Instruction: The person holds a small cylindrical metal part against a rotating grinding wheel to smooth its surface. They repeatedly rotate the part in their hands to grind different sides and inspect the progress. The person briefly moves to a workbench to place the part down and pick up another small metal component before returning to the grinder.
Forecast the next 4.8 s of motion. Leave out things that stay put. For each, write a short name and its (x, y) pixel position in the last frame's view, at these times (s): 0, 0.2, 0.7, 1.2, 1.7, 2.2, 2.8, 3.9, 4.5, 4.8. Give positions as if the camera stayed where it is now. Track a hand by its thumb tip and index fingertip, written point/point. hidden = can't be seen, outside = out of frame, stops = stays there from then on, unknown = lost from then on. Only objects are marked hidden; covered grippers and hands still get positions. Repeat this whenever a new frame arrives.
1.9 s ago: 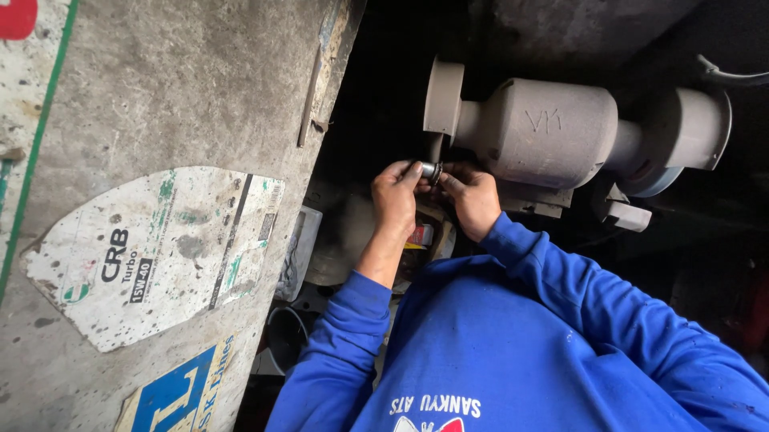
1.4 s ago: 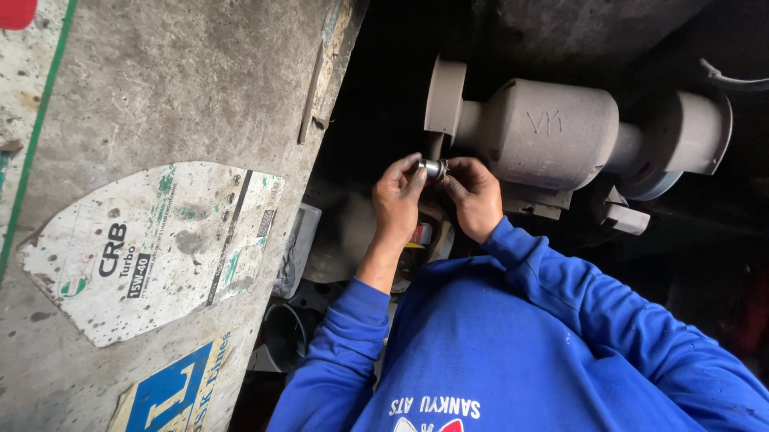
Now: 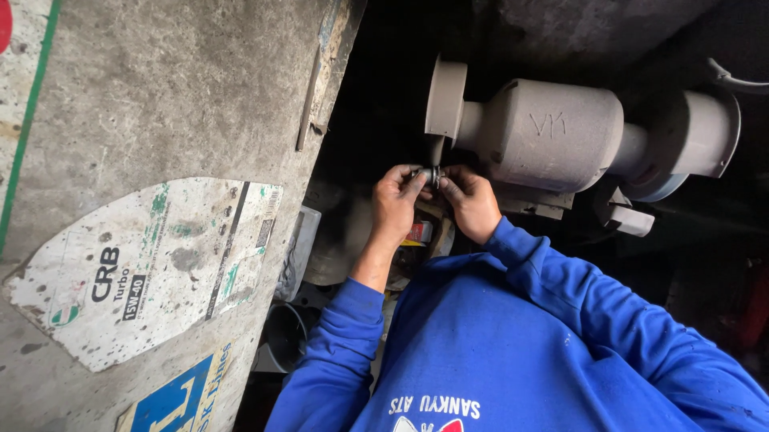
left hand: (427, 175)/(425, 167) (425, 171)/(424, 167) (428, 166)/(428, 174) (430, 180)/(429, 173) (426, 173)/(431, 179) (423, 169)/(428, 183) (426, 178)/(430, 179) (426, 176)/(426, 171) (419, 162)/(424, 175) (422, 153)/(420, 173)

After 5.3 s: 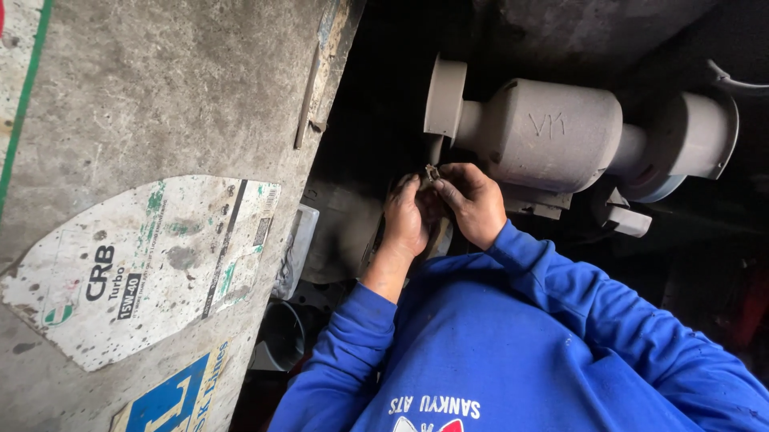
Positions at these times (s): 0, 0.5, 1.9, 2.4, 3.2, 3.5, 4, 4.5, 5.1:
left hand: (419, 173)/(430, 178) (422, 165)/(434, 175) (436, 181)/(438, 183) (432, 179)/(431, 174) (431, 188)/(426, 171) (433, 183)/(427, 170) (434, 184)/(424, 168) (426, 195)/(431, 168) (429, 188)/(426, 181)

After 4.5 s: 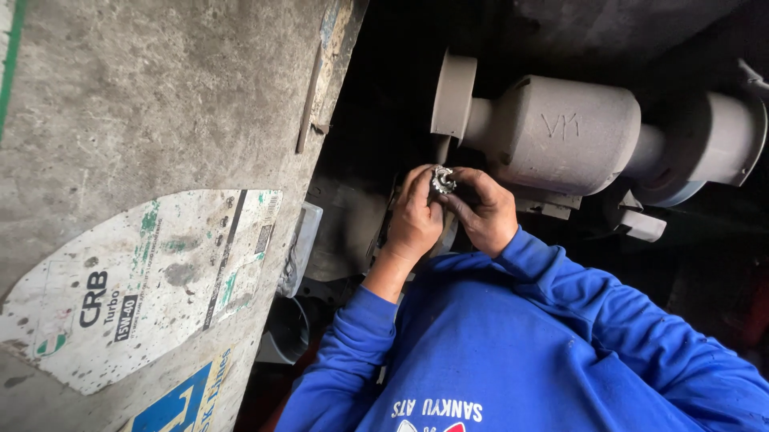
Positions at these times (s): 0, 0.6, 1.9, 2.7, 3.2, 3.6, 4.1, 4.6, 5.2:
small metal cylinder with toothed collar: (441, 181) (439, 172) (439, 174) (438, 175) (437, 174) (435, 170) (436, 182) (434, 176) (440, 204)
left hand: (431, 194)/(437, 167) (435, 187)/(431, 179) (435, 191)/(433, 174) (429, 192)/(431, 169) (425, 192)/(427, 171) (432, 185)/(428, 174) (426, 199)/(428, 175) (424, 191)/(424, 172) (434, 209)/(436, 189)
right hand: (440, 196)/(450, 177) (447, 174)/(451, 163) (443, 180)/(451, 167) (440, 184)/(447, 167) (443, 185)/(448, 169) (445, 174)/(448, 165) (439, 193)/(447, 180) (443, 184)/(449, 175) (448, 221)/(463, 197)

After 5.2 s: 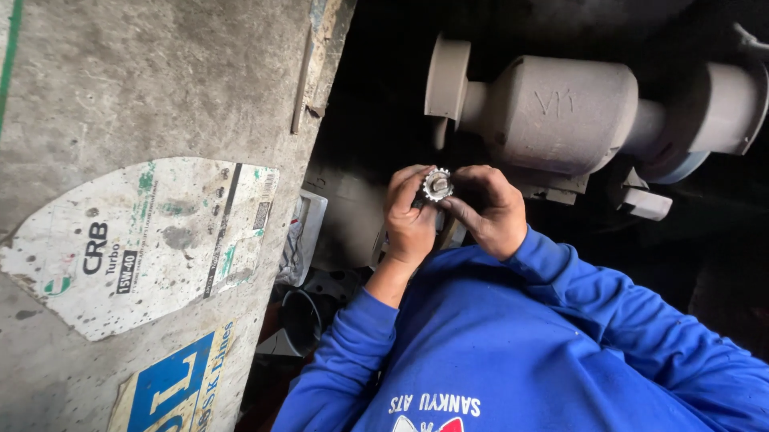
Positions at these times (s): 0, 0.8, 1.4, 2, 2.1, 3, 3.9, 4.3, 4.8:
small metal cylinder with toothed collar: (437, 185) (660, 332) outside outside outside outside outside outside outside
left hand: (432, 191)/(433, 170) (688, 359)/(699, 350) outside outside outside outside outside outside outside
right hand: (444, 201)/(459, 176) (682, 376)/(721, 364) outside outside outside outside outside outside outside

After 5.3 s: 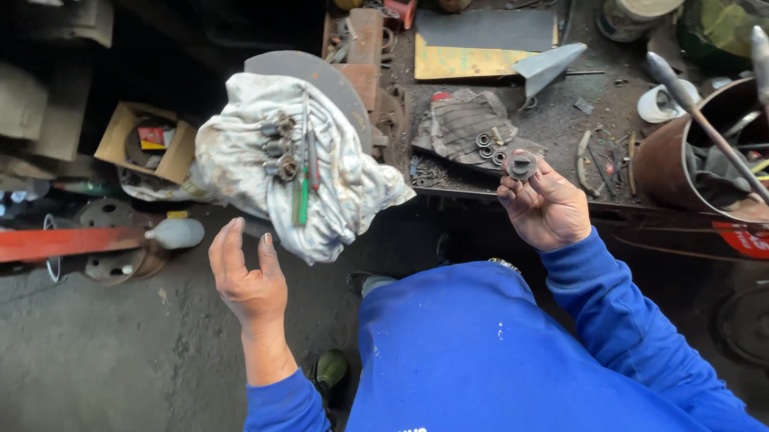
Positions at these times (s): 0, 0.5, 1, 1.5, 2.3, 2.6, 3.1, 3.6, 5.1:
small metal cylinder with slotted round head: (520, 166) (385, 226) (189, 304) (43, 306) outside outside outside outside outside
left hand: (264, 235)/(242, 221) (193, 315)/(167, 309) (118, 382)/(95, 376) (112, 382)/(96, 378) outside outside outside outside outside
right hand: (533, 176)/(519, 155) (400, 231)/(372, 218) (209, 309)/(190, 289) (56, 303)/(62, 297) outside outside outside outside outside

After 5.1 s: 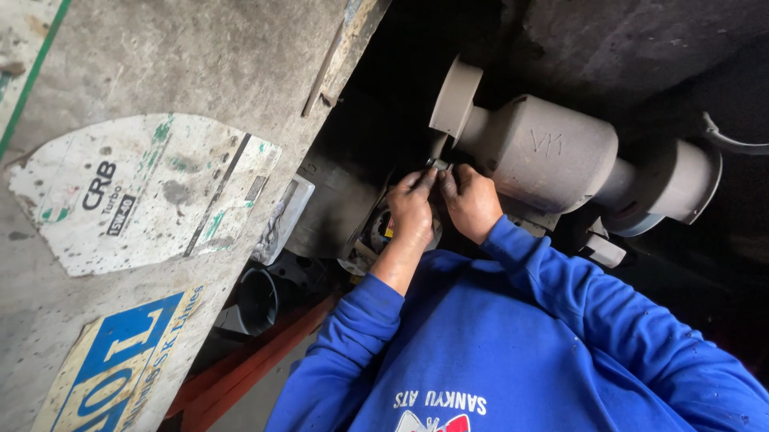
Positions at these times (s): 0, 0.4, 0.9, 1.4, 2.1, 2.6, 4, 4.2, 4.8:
right hand: (443, 172)/(452, 186) (444, 186)/(458, 174) (438, 183)/(453, 177) (434, 180)/(451, 170) (439, 188)/(452, 166) (437, 184)/(451, 166) (442, 192)/(453, 160) (444, 192)/(452, 162) (441, 194)/(448, 166)

